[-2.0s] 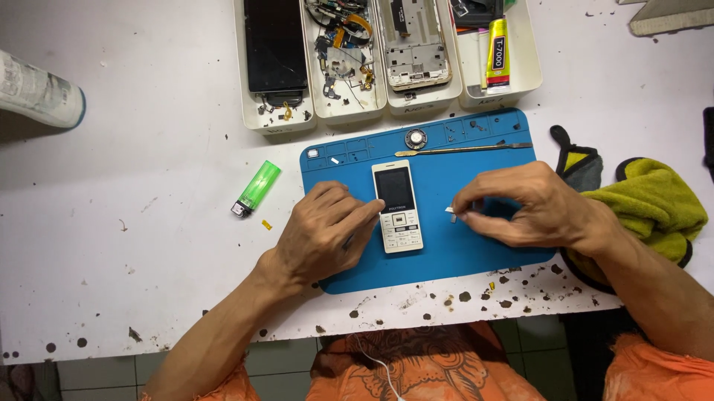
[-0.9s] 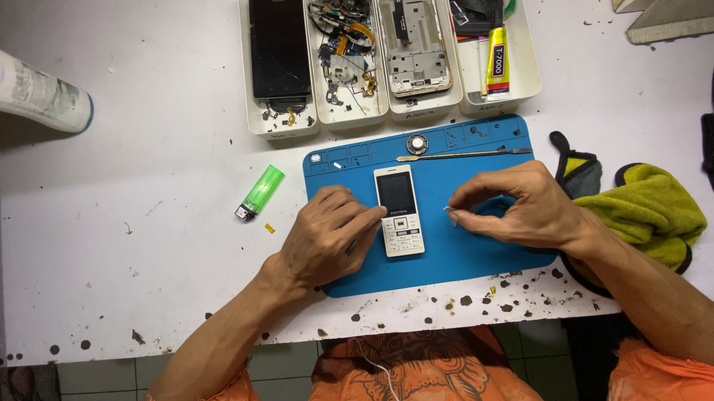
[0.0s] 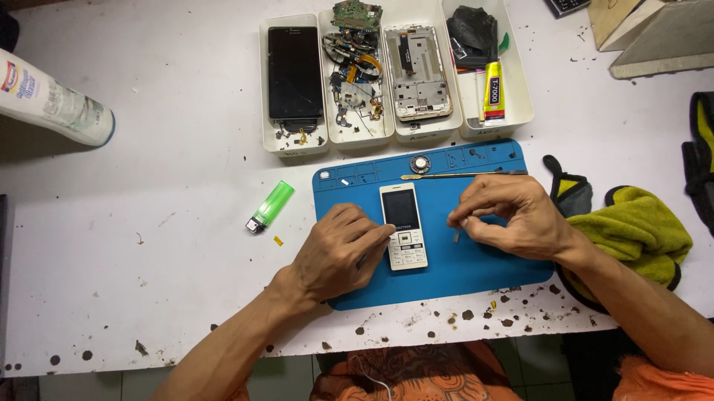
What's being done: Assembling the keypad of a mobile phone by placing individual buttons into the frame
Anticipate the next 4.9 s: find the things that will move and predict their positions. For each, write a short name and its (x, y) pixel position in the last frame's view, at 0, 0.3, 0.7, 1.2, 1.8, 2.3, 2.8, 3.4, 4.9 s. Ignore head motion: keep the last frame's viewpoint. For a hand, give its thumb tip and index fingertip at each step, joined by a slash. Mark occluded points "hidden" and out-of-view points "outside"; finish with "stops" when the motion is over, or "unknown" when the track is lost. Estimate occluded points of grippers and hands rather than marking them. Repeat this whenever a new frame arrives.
small white keypad button: (452, 223) (455, 218) (438, 216) (421, 224) (414, 234) (411, 234) (410, 233) (409, 236) (406, 246)
left hand: (386, 236)/(392, 233) (387, 237)/(394, 233) (387, 238)/(397, 233) (399, 236)/(410, 217) (404, 235)/(412, 231) (401, 234)/(406, 233) (403, 236)/(406, 234) (394, 236)/(402, 223) (368, 230)/(396, 247)
right hand: (461, 218)/(449, 218) (456, 221)/(445, 213) (445, 216)/(433, 212) (431, 225)/(422, 196) (422, 239)/(412, 215) (421, 235)/(410, 227) (423, 235)/(414, 228) (425, 235)/(416, 228) (417, 241)/(408, 230)

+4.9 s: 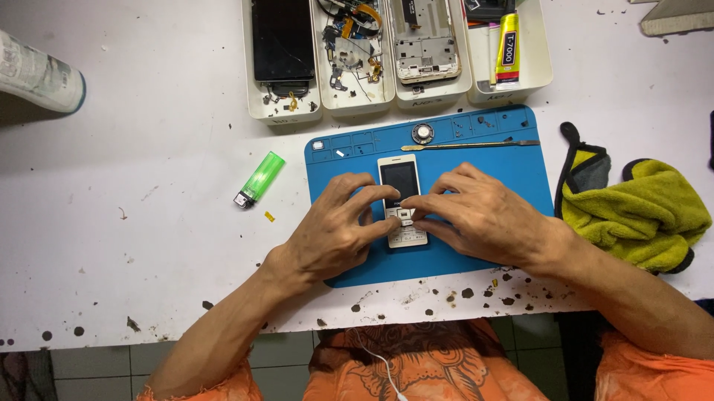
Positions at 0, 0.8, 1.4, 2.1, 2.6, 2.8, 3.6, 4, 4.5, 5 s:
left hand: (365, 204)/(395, 223) (368, 203)/(399, 224) (370, 204)/(400, 227) (368, 206)/(400, 227) (368, 207)/(400, 228) (368, 207)/(399, 229) (359, 201)/(384, 220) (373, 233)/(387, 222) (399, 261)/(396, 245) (398, 260)/(394, 242)
right hand: (417, 217)/(408, 205) (418, 219)/(405, 207) (416, 220)/(404, 208) (419, 234)/(422, 230) (415, 237)/(418, 229) (413, 237)/(416, 229) (421, 232)/(419, 216) (423, 252)/(415, 228) (418, 265)/(411, 237) (419, 269)/(407, 243)

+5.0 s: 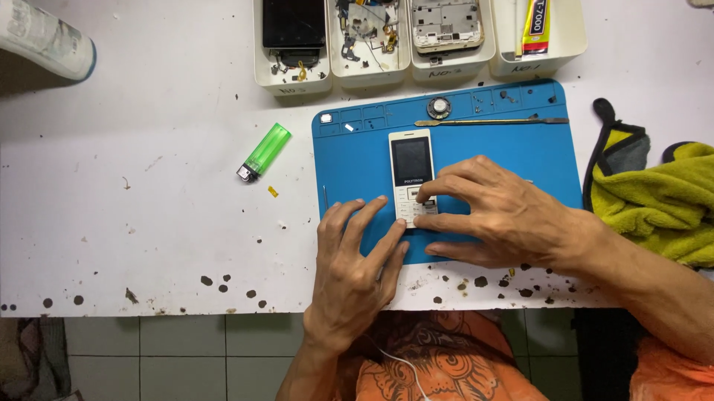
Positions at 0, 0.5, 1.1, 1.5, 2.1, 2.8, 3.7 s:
left hand: (405, 241)/(401, 220) (413, 245)/(399, 205) (418, 250)/(397, 206) (345, 215)/(346, 194) (360, 156)/(369, 138) (365, 167)/(368, 154) (359, 163)/(363, 155)
right hand: (428, 250)/(416, 222) (429, 249)/(417, 200) (433, 246)/(419, 191) (476, 172)/(467, 149) (481, 165)/(475, 141) (471, 178)/(460, 159) (469, 169)/(460, 154)

